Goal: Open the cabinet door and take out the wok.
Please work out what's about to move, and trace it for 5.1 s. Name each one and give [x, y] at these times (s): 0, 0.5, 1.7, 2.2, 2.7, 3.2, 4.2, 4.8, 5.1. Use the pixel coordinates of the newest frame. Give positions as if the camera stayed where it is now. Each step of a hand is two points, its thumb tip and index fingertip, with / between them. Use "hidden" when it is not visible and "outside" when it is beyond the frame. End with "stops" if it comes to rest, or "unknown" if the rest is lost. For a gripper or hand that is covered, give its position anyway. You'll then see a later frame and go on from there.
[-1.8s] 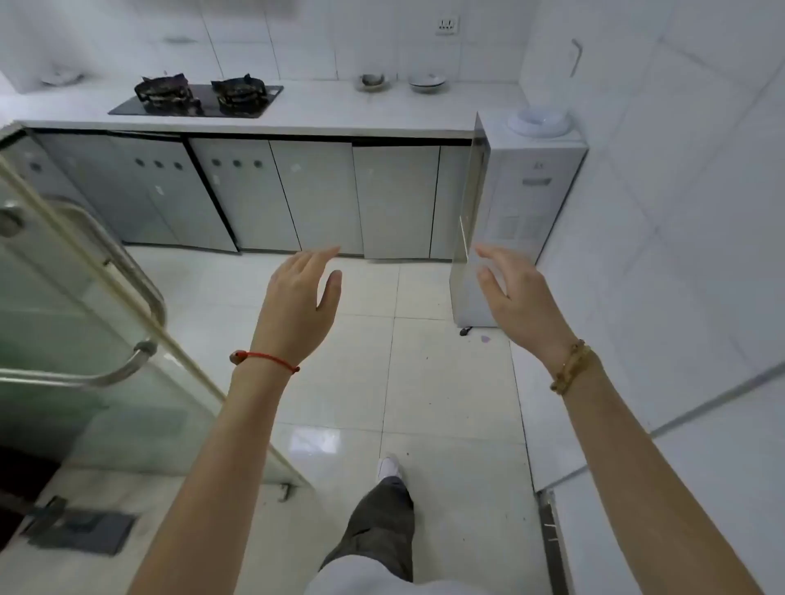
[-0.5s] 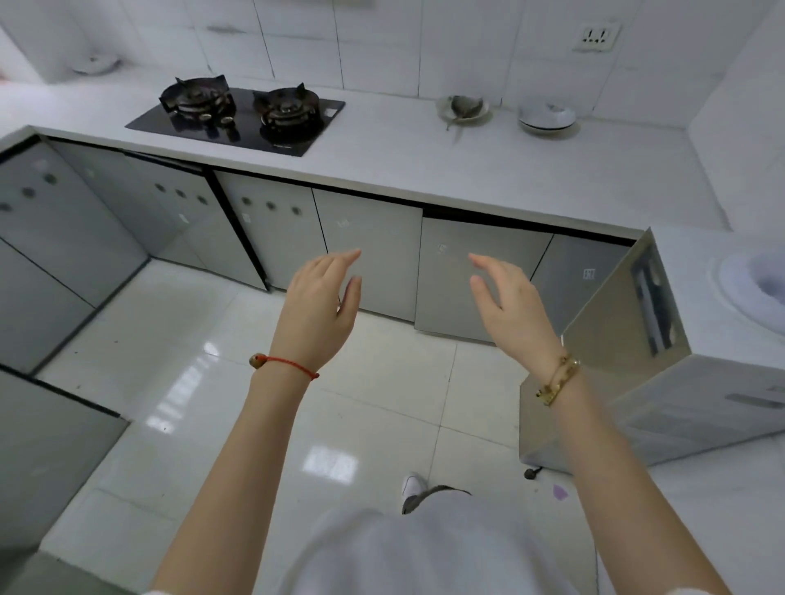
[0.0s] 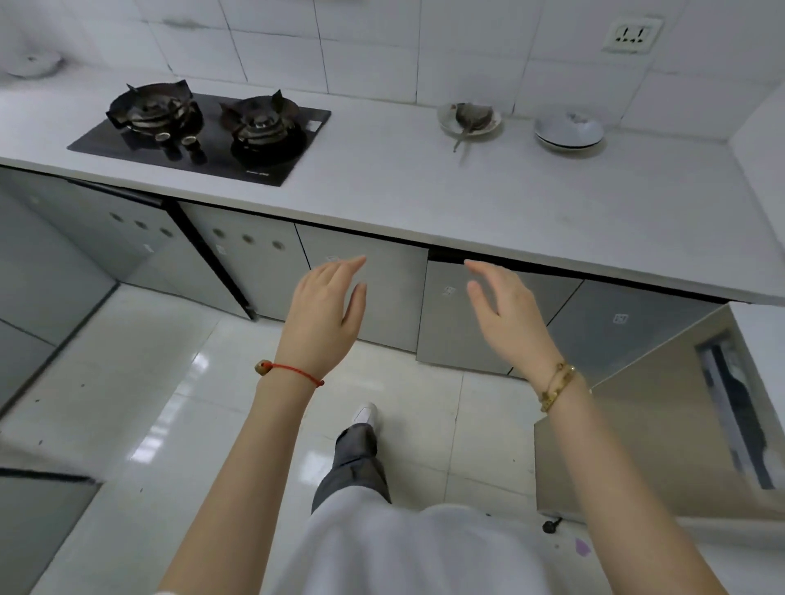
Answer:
grey cabinet door with black frame: [475, 319] [475, 319] [475, 319] [475, 319] [481, 312] [481, 324] [527, 375] [561, 386] [580, 387]
left hand: [358, 287]/[361, 263] [356, 167]/[366, 156] [396, 289]/[404, 278] [417, 297]/[422, 282] [421, 293]/[425, 281] [424, 318]/[424, 312] [485, 409]/[493, 397] [535, 442]/[556, 422] [556, 442]/[578, 421]
right hand: [473, 283]/[468, 262] [442, 183]/[446, 174] [435, 282]/[436, 279] [435, 277]/[435, 274] [432, 261]/[425, 266] [430, 286]/[429, 294] [500, 381]/[511, 388] [570, 428]/[588, 423] [606, 444]/[629, 434]

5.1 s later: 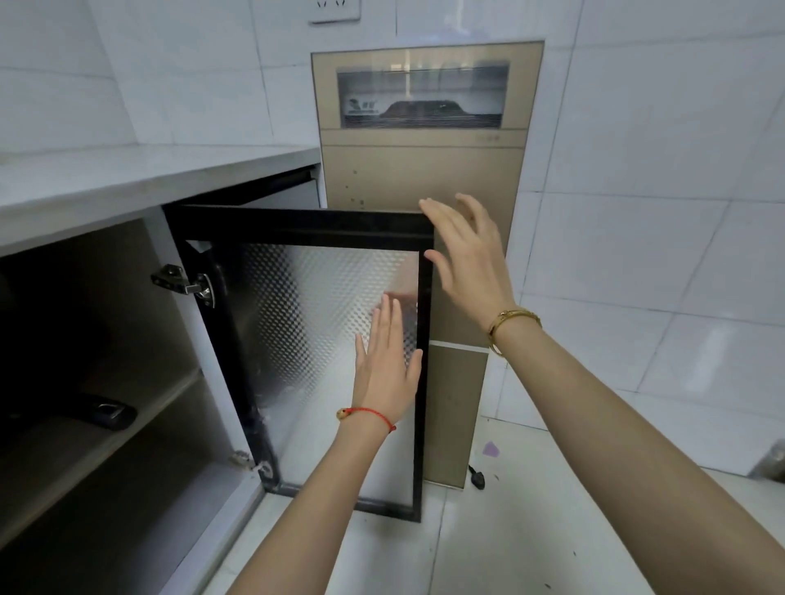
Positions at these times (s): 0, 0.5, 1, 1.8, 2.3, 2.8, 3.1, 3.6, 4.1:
black wok with long handle: [24, 374] [24, 374] [24, 374] [24, 374] [24, 374] [24, 374] outside outside outside
left hand: [415, 347]/[392, 300] [418, 340]/[395, 296] [413, 349]/[392, 303] [246, 408]/[234, 376] [28, 494]/[15, 477] [22, 413]/[39, 420] [33, 405]/[52, 406] [56, 415]/[64, 415] [116, 450]/[135, 449]
right hand: [436, 250]/[431, 203] [437, 242]/[430, 198] [435, 248]/[426, 204] [258, 302]/[251, 284] [72, 396]/[77, 375] [57, 399]/[83, 387] [41, 421]/[59, 427] [62, 438]/[67, 446] [126, 476]/[126, 475]

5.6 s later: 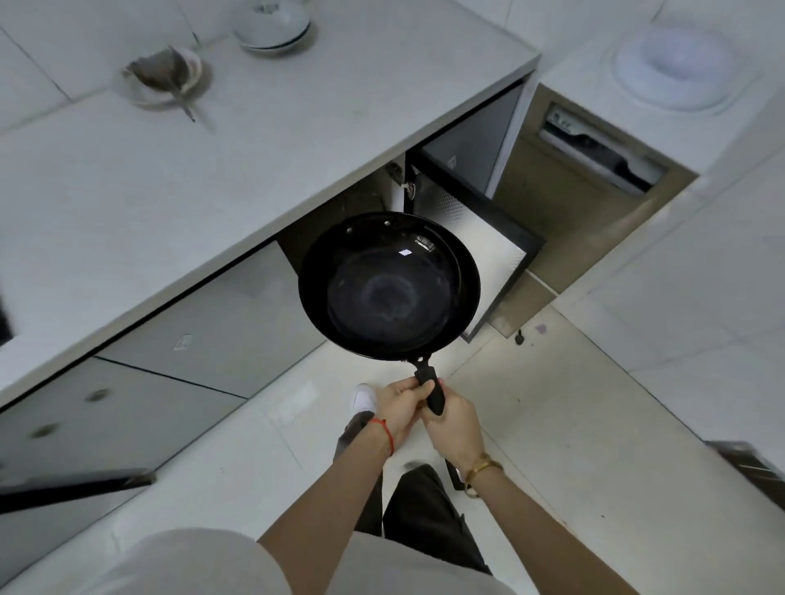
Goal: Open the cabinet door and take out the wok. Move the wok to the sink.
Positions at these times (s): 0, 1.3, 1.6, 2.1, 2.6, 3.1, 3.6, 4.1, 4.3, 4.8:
black wok with long handle: [389, 286] [204, 289] [67, 375] outside outside outside outside outside outside outside
left hand: [432, 388]/[439, 382] [331, 414]/[342, 401] [253, 461]/[264, 443] outside/[24, 576] outside outside outside outside outside outside
right hand: [422, 398]/[418, 394] [322, 435]/[320, 419] [250, 488]/[245, 470] outside outside outside outside outside outside outside

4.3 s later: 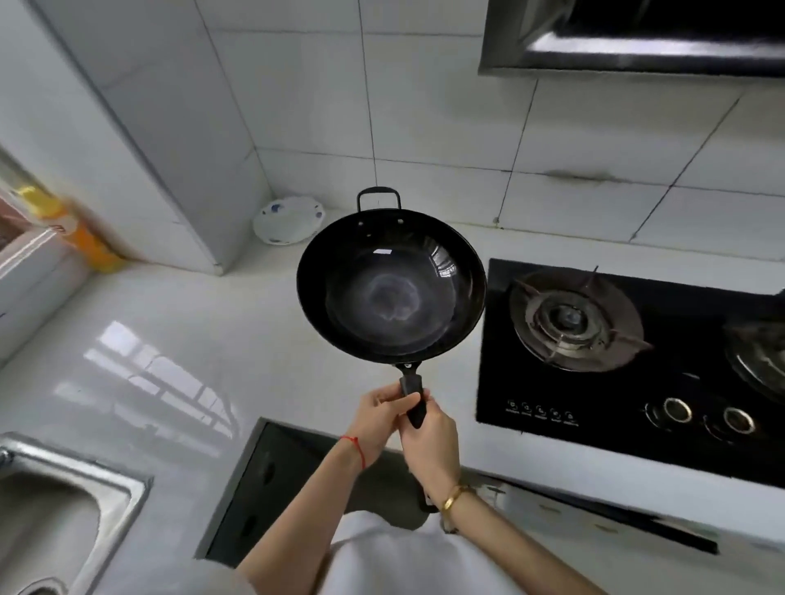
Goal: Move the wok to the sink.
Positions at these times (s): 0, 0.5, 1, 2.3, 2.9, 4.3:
black wok with long handle: [391, 286] [401, 291] [398, 299] stops
left hand: [417, 397]/[426, 390] [397, 400]/[408, 397] [392, 406]/[404, 403] [342, 400]/[343, 376] [344, 410]/[344, 388] [390, 401]/[397, 414]
right hand: [401, 408]/[407, 392] [380, 404]/[390, 396] [376, 409]/[386, 405] [420, 411]/[429, 390] [426, 416]/[434, 396] [370, 410]/[378, 416]

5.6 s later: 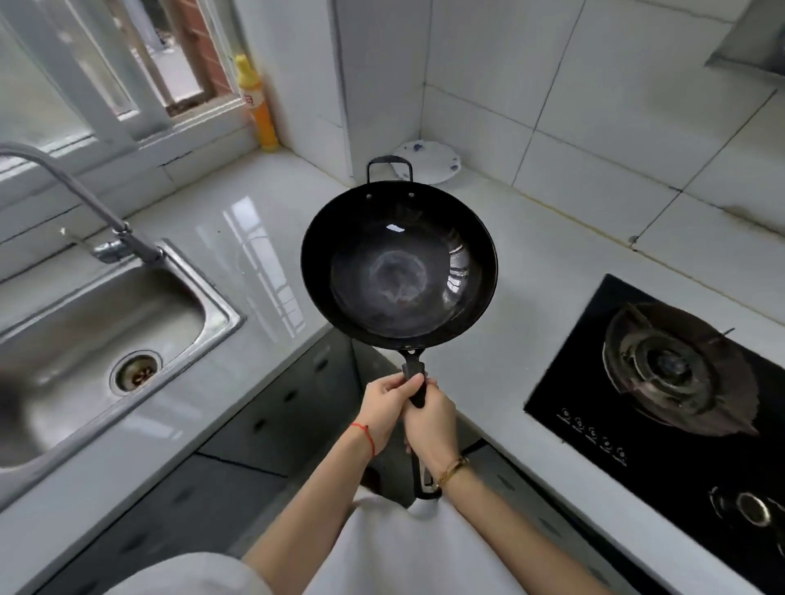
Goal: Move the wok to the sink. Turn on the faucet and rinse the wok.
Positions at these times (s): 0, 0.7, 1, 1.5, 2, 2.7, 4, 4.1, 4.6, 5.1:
black wok with long handle: [400, 265] [207, 362] [117, 384] [16, 366] [12, 352] [29, 351] [42, 345] [39, 345] [36, 347] [32, 348]
chrome faucet lever: [91, 247] [91, 247] [91, 247] [91, 247] [91, 247] [91, 247] [68, 247] [66, 248] [57, 248] [51, 253]
left hand: [424, 379]/[432, 385] [304, 455]/[314, 452] [234, 456]/[246, 451] [125, 437]/[139, 433] [111, 424]/[121, 418] [126, 424]/[131, 418] [122, 426]/[139, 425] stops
right hand: [406, 391]/[404, 387] [296, 474]/[292, 488] [234, 478]/[233, 492] [120, 458]/[120, 468] [98, 444]/[94, 451] [111, 447]/[125, 444] [61, 251]/[58, 238] [62, 253]/[58, 241] [68, 253]/[60, 244] [117, 395]/[135, 394]

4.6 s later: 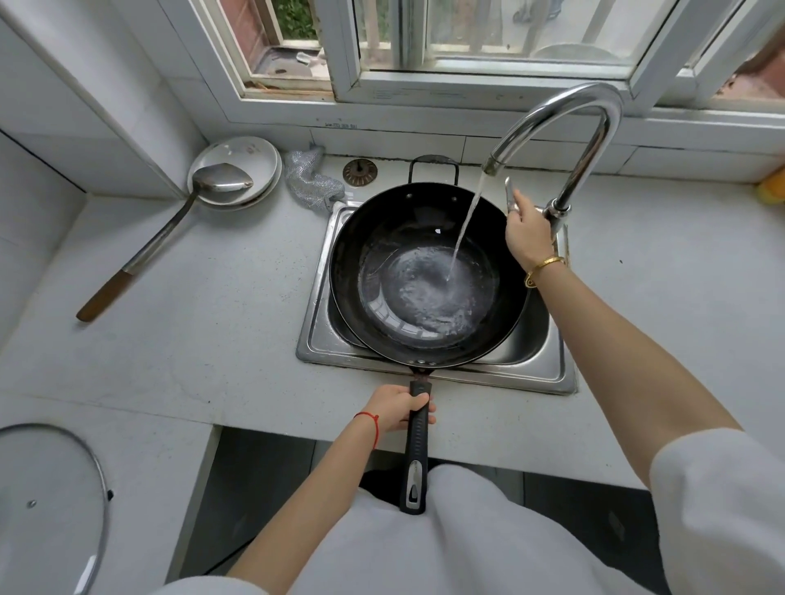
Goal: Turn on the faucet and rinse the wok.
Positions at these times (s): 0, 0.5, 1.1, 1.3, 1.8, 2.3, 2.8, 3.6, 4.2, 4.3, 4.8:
black wok with long handle: [428, 275] [428, 277] [422, 280] [420, 281] [423, 285] [419, 291] [423, 300] [413, 295] [413, 289] [409, 288] [417, 290]
left hand: [426, 399]/[430, 402] [428, 398]/[428, 399] [428, 401]/[431, 405] [426, 401]/[432, 406] [441, 417]/[450, 419] [449, 423]/[451, 427] [453, 423]/[462, 426] [443, 411]/[444, 418] [443, 422]/[451, 426] [442, 421]/[448, 427] [440, 407]/[444, 418]
right hand: [517, 213]/[513, 192] [446, 378]/[456, 390] [404, 416]/[400, 429] [406, 412]/[401, 429] [421, 426]/[417, 449] [423, 445]/[423, 462] [432, 446]/[430, 458] [414, 441]/[417, 456] [423, 440]/[421, 464] [420, 439]/[419, 462] [412, 429]/[410, 448]

